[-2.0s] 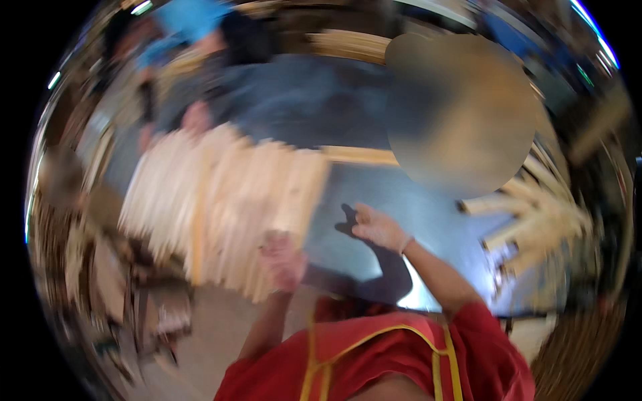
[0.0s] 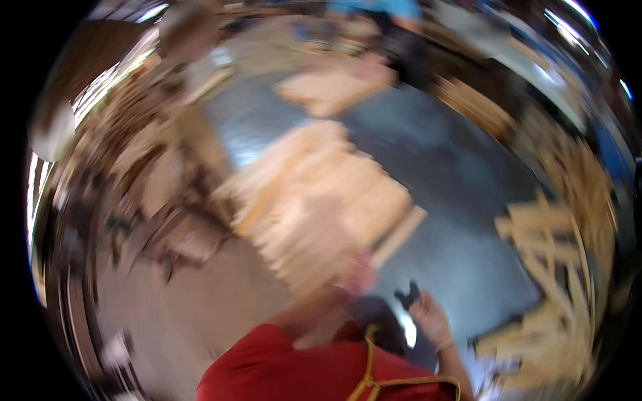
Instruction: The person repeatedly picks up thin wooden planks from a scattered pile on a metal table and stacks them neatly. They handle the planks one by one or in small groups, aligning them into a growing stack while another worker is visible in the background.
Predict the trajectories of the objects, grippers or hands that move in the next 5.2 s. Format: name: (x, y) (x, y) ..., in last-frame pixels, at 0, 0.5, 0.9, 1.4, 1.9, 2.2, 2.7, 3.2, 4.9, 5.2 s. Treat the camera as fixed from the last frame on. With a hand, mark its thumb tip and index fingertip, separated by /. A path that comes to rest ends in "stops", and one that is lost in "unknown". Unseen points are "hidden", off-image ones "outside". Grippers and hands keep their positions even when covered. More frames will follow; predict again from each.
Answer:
pair of wooden planks: hidden (541, 329) (526, 318) (448, 278) (417, 280) (401, 295) (379, 249) (394, 259) hidden hidden
thin wooden plank: hidden hidden hidden hidden hidden hidden hidden (507, 291) (401, 271) (401, 271)
thin wooden plank: hidden hidden hidden hidden hidden hidden hidden (541, 340) (542, 341) (516, 340)
left hand: (372, 253)/(364, 250) (407, 268)/(419, 244) (477, 348)/(492, 326) (386, 309)/(399, 283) (383, 328)/(387, 294) (386, 326)/(397, 301) (344, 283)/(347, 258) (441, 305)/(459, 277) (447, 343)/(469, 320) (469, 351)/(485, 334)
right hand: (415, 308)/(416, 300) (557, 325)/(570, 318) (559, 299)/(564, 288) (535, 309)/(538, 305) (432, 279)/(431, 277) (419, 285)/(408, 280) (452, 257)/(458, 243) (519, 294)/(527, 282) (520, 345)/(521, 336) (509, 314)/(518, 295)

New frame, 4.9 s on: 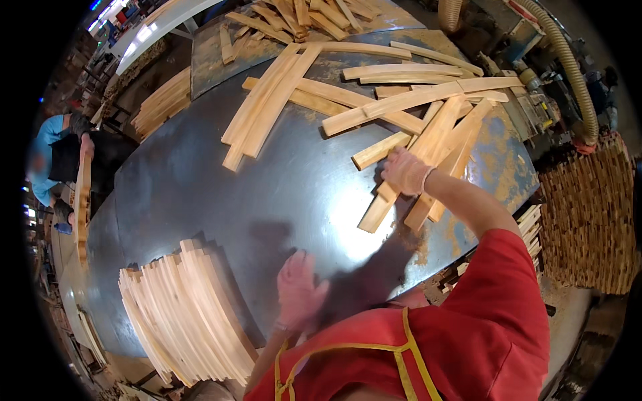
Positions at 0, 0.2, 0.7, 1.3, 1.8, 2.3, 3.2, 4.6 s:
thin wooden plank: (413, 162) (374, 209) (290, 265) (229, 318) (232, 315) hidden hidden hidden
thin wooden plank: (393, 104) (393, 104) (287, 149) (238, 313) (242, 314) hidden hidden hidden
thin wooden plank: hidden hidden hidden (370, 162) (373, 158) (318, 227) (239, 315) hidden
thin wooden plank: hidden hidden hidden hidden (441, 99) (388, 128) (249, 312) hidden
pair of wooden planks: hidden hidden hidden hidden hidden hidden (418, 143) (271, 302)
left hand: (327, 284)/(312, 255) (356, 261)/(346, 237) (294, 326)/(282, 306) (283, 338)/(254, 327) (310, 305)/(290, 285) (315, 270)/(299, 256) (270, 326)/(244, 315) (296, 333)/(285, 324)
right hand: (403, 185)/(393, 179) (344, 195)/(327, 177) (322, 170)/(316, 137) (249, 316)/(252, 299) (370, 163)/(366, 160) (388, 128)/(381, 111) (278, 295)/(276, 285) (270, 290)/(281, 276)

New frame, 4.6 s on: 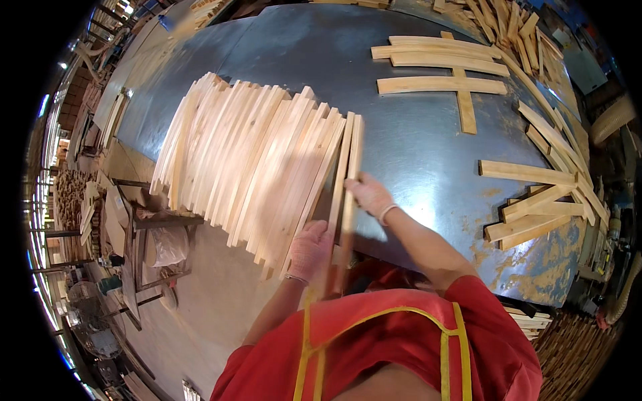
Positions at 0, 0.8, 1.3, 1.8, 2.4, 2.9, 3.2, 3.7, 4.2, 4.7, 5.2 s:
pair of wooden planks: (346, 190) (325, 195) hidden hidden hidden hidden hidden hidden hidden hidden hidden
thin wooden plank: (527, 173) (453, 190) (378, 189) (329, 205) hidden hidden hidden hidden hidden hidden hidden
thin wooden plank: (539, 198) (539, 198) (491, 215) (335, 213) (352, 214) (357, 221) (363, 229) (341, 217) hidden hidden hidden
thin wooden plank: hidden hidden hidden hidden hidden hidden (323, 209) (299, 169) (252, 154) (251, 158) hidden
thin wooden plank: hidden hidden hidden hidden hidden hidden hidden (488, 149) (454, 102) (440, 141) (398, 196)
bundle of pale wooden planks: hidden hidden hidden (304, 194) (320, 206) (316, 191) (316, 191) (316, 191) (316, 191) (316, 191) (320, 186)
left hand: (333, 237)/(329, 222) (395, 230)/(395, 193) (362, 233)/(359, 207) (239, 240)/(235, 244) (309, 292)/(315, 292) (317, 296)/(320, 289) (317, 267)/(326, 249) (269, 247)/(269, 222) (246, 210)/(234, 205) (266, 205)/(253, 186) (287, 180)/(273, 176)
right hand: (348, 183)/(360, 183) (476, 178)/(479, 167) (497, 205)/(504, 191) (352, 196)/(352, 189) (348, 230)/(367, 209) (363, 257)/(364, 242) (375, 260)/(381, 235) (395, 153)/(390, 154) (436, 114)/(433, 93) (444, 135)/(437, 127) (388, 196)/(398, 182)

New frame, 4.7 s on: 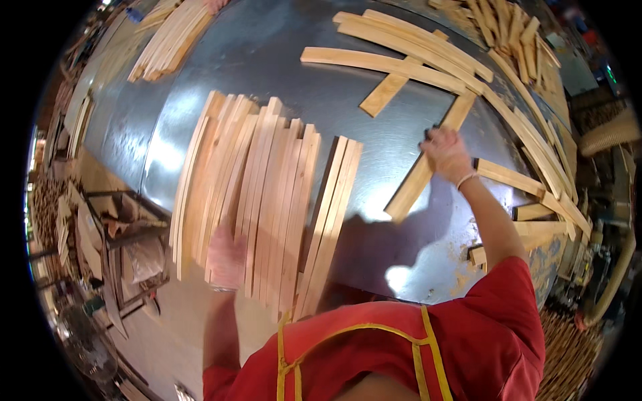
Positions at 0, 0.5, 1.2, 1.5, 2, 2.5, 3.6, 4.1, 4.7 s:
thin wooden plank: (429, 158) (381, 222) (383, 193) (406, 236) (337, 211) hidden hidden hidden hidden
bundle of pale wooden planks: (291, 211) (296, 211) (288, 169) (294, 204) (287, 218) (238, 178) (226, 183) stops
thin wooden plank: hidden hidden hidden hidden (522, 209) (522, 209) (425, 235) (291, 156) hidden
left hand: (240, 233)/(223, 213) (260, 206)/(245, 196) (221, 171)/(187, 130) (250, 197)/(235, 157) (244, 223)/(245, 206) (253, 218)/(237, 199) (243, 206)/(237, 179) (279, 197)/(275, 189) (286, 182)/(276, 162)
right hand: (436, 154)/(428, 144) (372, 224)/(382, 206) (340, 199)/(378, 137) (354, 195)/(367, 157) (330, 228)/(342, 210) (298, 196)/(297, 171) (405, 251)/(409, 246) (438, 225)/(444, 216) (505, 230)/(505, 241)

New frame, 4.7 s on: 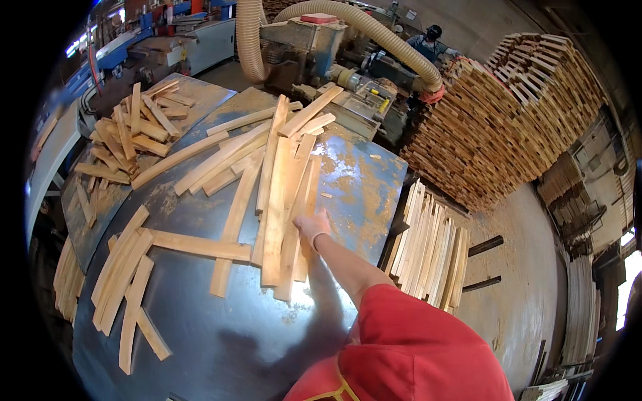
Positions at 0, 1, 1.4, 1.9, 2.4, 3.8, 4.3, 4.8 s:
long pale wooden plank: (131, 313) (131, 313) (131, 313) (131, 313) (131, 313) (206, 369) outside hidden
pale wooden plank: (115, 276) (115, 276) (115, 276) (115, 276) (115, 276) (115, 276) (155, 318) (106, 223)
pale wooden plank: (123, 283) (123, 283) (123, 283) (123, 283) (123, 283) (207, 382) outside hidden
thin wooden plank: (276, 211) (273, 253) (260, 333) (241, 400) outside hidden hidden hidden
thin wooden plank: (199, 246) (199, 246) (179, 240) (236, 379) outside hidden hidden hidden
left hand: outside (266, 384)/(233, 374) (278, 375)/(251, 360) outside outside (235, 391)/(219, 387) outside (182, 350)/(158, 347)
right hand: (298, 221)/(314, 217) (280, 282)/(262, 271) (211, 251)/(201, 232) outside/(280, 387) (231, 320)/(217, 309) (264, 391)/(243, 383) (186, 353)/(181, 343) (144, 233)/(135, 221)

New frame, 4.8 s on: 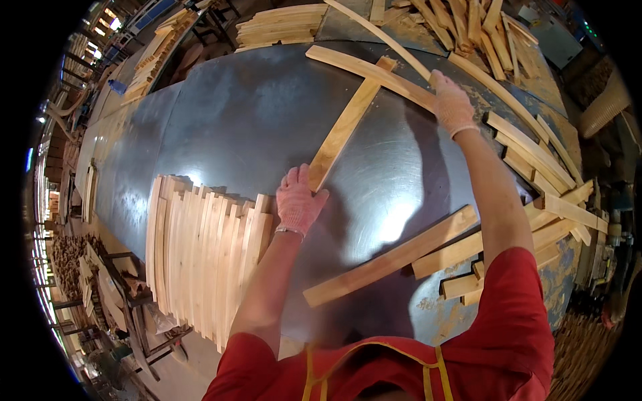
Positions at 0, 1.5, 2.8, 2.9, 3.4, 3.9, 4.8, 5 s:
pale wooden plank: (376, 74) (389, 152) hidden hidden hidden hidden hidden hidden
small bunch of wooden planks: hidden hidden (255, 284) (255, 284) (256, 276) (350, 266) (416, 298) (484, 364)
left hand: (322, 195)/(306, 166) (336, 312)/(328, 288) (242, 337)/(251, 335) (236, 344)/(244, 339) (215, 348)/(210, 337) (210, 348)/(209, 335) (419, 285)/(420, 261) (398, 235)/(383, 207)
right hand: (429, 96)/(432, 79) (432, 203)/(442, 171) (322, 322)/(330, 296) (323, 327)/(332, 299) (215, 275)/(218, 268) (320, 295)/(338, 267) (387, 382)/(414, 350) (473, 389)/(474, 379)

